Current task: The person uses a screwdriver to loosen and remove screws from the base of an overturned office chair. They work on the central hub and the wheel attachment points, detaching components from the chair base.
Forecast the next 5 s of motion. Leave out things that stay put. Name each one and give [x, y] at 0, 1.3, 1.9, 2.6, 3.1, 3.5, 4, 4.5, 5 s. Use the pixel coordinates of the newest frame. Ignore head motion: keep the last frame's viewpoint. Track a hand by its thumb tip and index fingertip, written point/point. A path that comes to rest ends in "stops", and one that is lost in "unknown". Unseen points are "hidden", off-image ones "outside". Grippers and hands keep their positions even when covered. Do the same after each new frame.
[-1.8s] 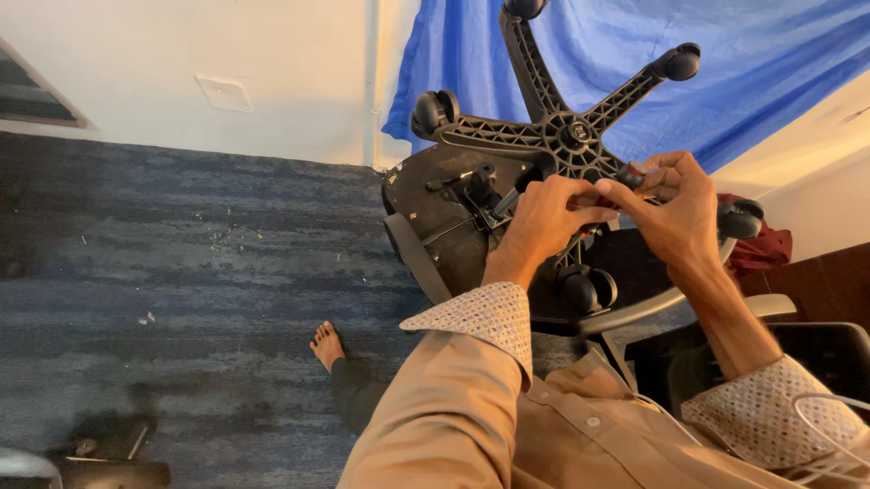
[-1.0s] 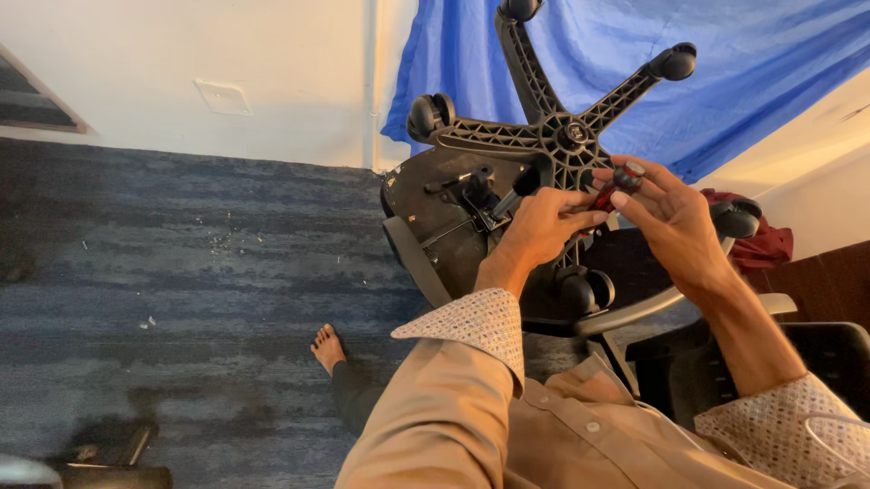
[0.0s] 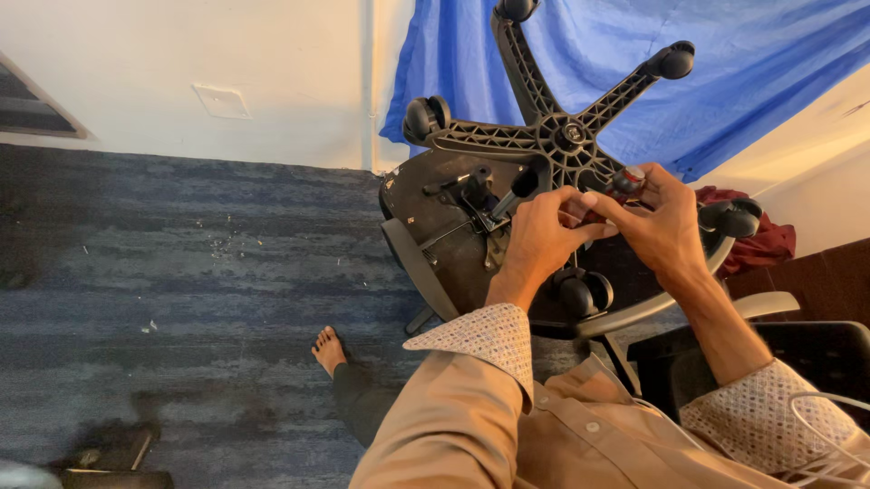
left hand: [614, 230]/[591, 207] [612, 224]/[590, 205] [612, 228]/[586, 207] [610, 231]/[583, 218] [609, 241]/[581, 212] [599, 222]/[587, 201] [604, 226]/[594, 208] [607, 229]/[588, 217] [614, 229]/[584, 215]
right hand: [594, 197]/[613, 184] [596, 198]/[611, 184] [591, 198]/[612, 187] [591, 196]/[605, 187] [594, 212]/[603, 186] [616, 207]/[612, 162] [605, 199]/[607, 170] [590, 199]/[616, 186] [595, 201]/[612, 186]

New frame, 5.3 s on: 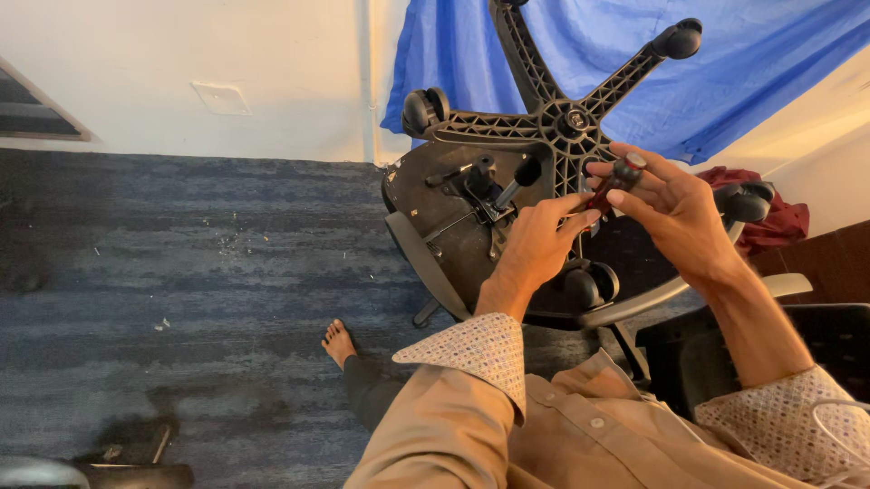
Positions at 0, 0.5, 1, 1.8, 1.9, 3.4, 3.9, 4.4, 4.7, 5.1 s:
left hand: [597, 214]/[593, 199] [603, 213]/[591, 196] [610, 210]/[594, 197] [603, 219]/[587, 197] [613, 236]/[584, 200] [607, 209]/[592, 195] [611, 211]/[581, 199] [614, 219]/[579, 201] [603, 204]/[591, 191] [610, 215]/[584, 197]
right hand: [616, 197]/[616, 150] [613, 190]/[612, 152] [603, 183]/[604, 162] [610, 198]/[609, 157] [605, 195]/[611, 161] [586, 182]/[610, 169] [585, 184]/[608, 173] [588, 185]/[603, 171] [595, 179]/[597, 155] [587, 182]/[606, 182]

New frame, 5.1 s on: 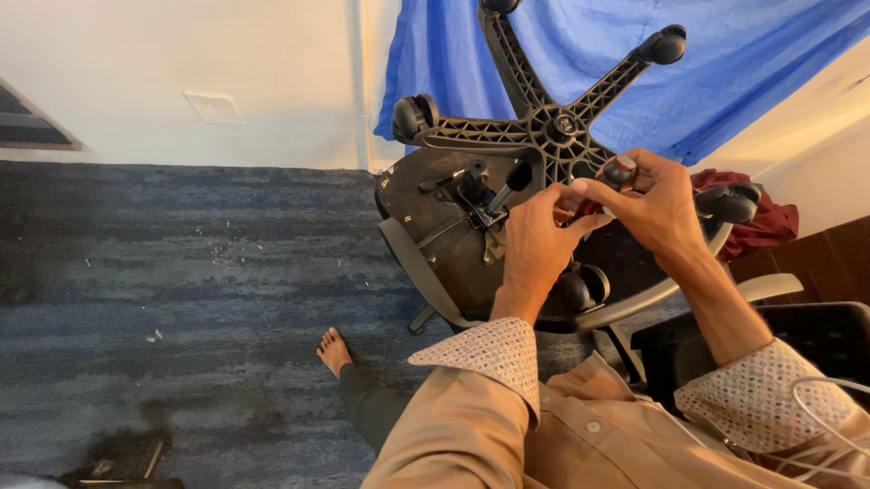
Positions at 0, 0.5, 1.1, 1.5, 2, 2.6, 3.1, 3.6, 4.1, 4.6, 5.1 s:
red and black screwdriver: [589, 205] [588, 210] [589, 211] [588, 200] [590, 197] [592, 193] [589, 199] [609, 176] [592, 194] stops
left hand: [609, 215]/[583, 198] [612, 232]/[579, 206] [615, 231]/[581, 206] [594, 213]/[591, 202] [595, 208]/[586, 194] [598, 206]/[587, 191] [603, 209]/[585, 197] [631, 190]/[616, 180] [610, 203]/[586, 190] [618, 214]/[587, 193] [612, 214]/[582, 191]
right hand: [585, 183]/[604, 183] [596, 191]/[606, 178] [592, 191]/[601, 173] [602, 194]/[593, 155] [595, 179]/[593, 152] [602, 175]/[597, 149] [586, 179]/[611, 168] [625, 158]/[629, 128] [597, 175]/[598, 150] [594, 172]/[614, 159] [595, 174]/[602, 154]

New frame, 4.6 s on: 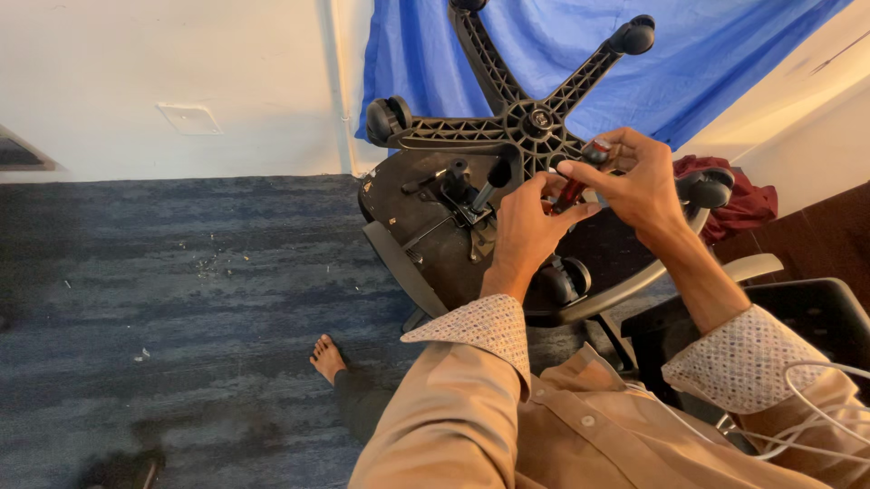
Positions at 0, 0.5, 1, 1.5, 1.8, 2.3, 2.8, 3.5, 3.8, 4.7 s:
left hand: [595, 207]/[564, 188] [589, 208]/[559, 187] [579, 191]/[578, 181] [586, 204]/[577, 192] [595, 213]/[571, 187] [589, 199]/[575, 177] [579, 203]/[576, 187] [588, 211]/[570, 188] [577, 195]/[567, 189] [587, 210]/[560, 192]
right hand: [569, 167]/[588, 153] [570, 169]/[575, 149] [590, 176]/[580, 135] [570, 172]/[586, 142] [580, 180]/[581, 150] [588, 178]/[581, 153] [587, 180]/[577, 147] [580, 179]/[579, 153] [592, 158]/[581, 149] [574, 174]/[594, 154]

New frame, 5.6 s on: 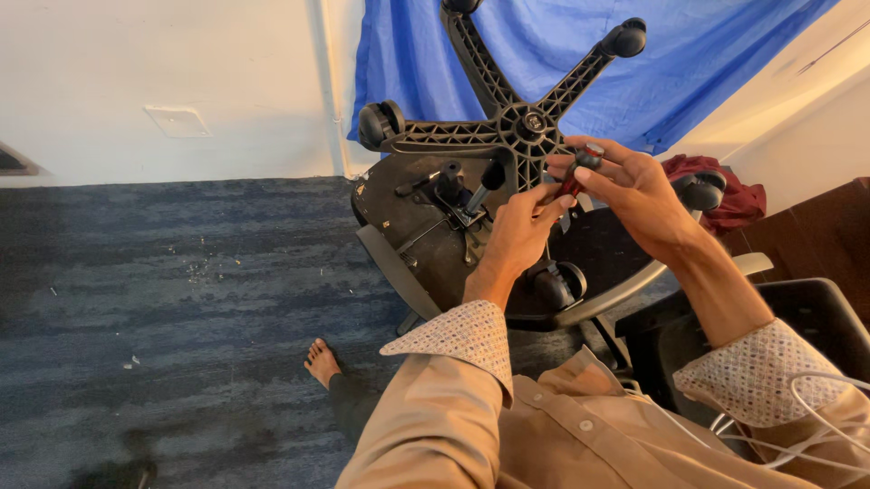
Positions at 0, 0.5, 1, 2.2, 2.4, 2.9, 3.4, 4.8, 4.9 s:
left hand: [573, 197]/[568, 186] [578, 200]/[566, 187] [579, 190]/[565, 181] [572, 195]/[563, 186] [574, 193]/[565, 183] [569, 193]/[567, 184] [567, 197]/[561, 191] [585, 209]/[557, 190] [586, 205]/[558, 191]
right hand: [584, 174]/[570, 145] [578, 167]/[567, 145] [554, 163]/[579, 155] [570, 170]/[564, 149] [574, 179]/[573, 154] [574, 175]/[568, 144] [573, 168]/[568, 142] [568, 172]/[578, 153] [560, 172]/[580, 159]

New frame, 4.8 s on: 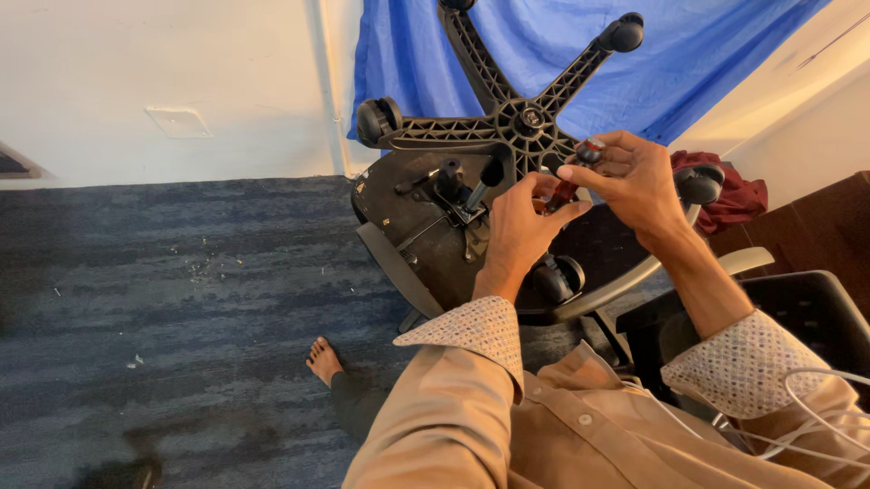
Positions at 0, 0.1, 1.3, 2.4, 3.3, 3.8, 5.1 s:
red and black screwdriver: [563, 192] [561, 193] [559, 191] [556, 190] [553, 190] [555, 192] [560, 172]
left hand: [586, 207]/[558, 188] [586, 202]/[558, 188] [576, 198]/[556, 189] [566, 199]/[546, 179] [563, 195]/[555, 180] [575, 207]/[552, 192] [560, 180]/[541, 168]
right hand: [568, 169]/[578, 150] [561, 169]/[580, 157] [564, 174]/[586, 153] [565, 169]/[571, 143] [548, 167]/[579, 162] [557, 167]/[574, 151] [568, 144]/[562, 135]

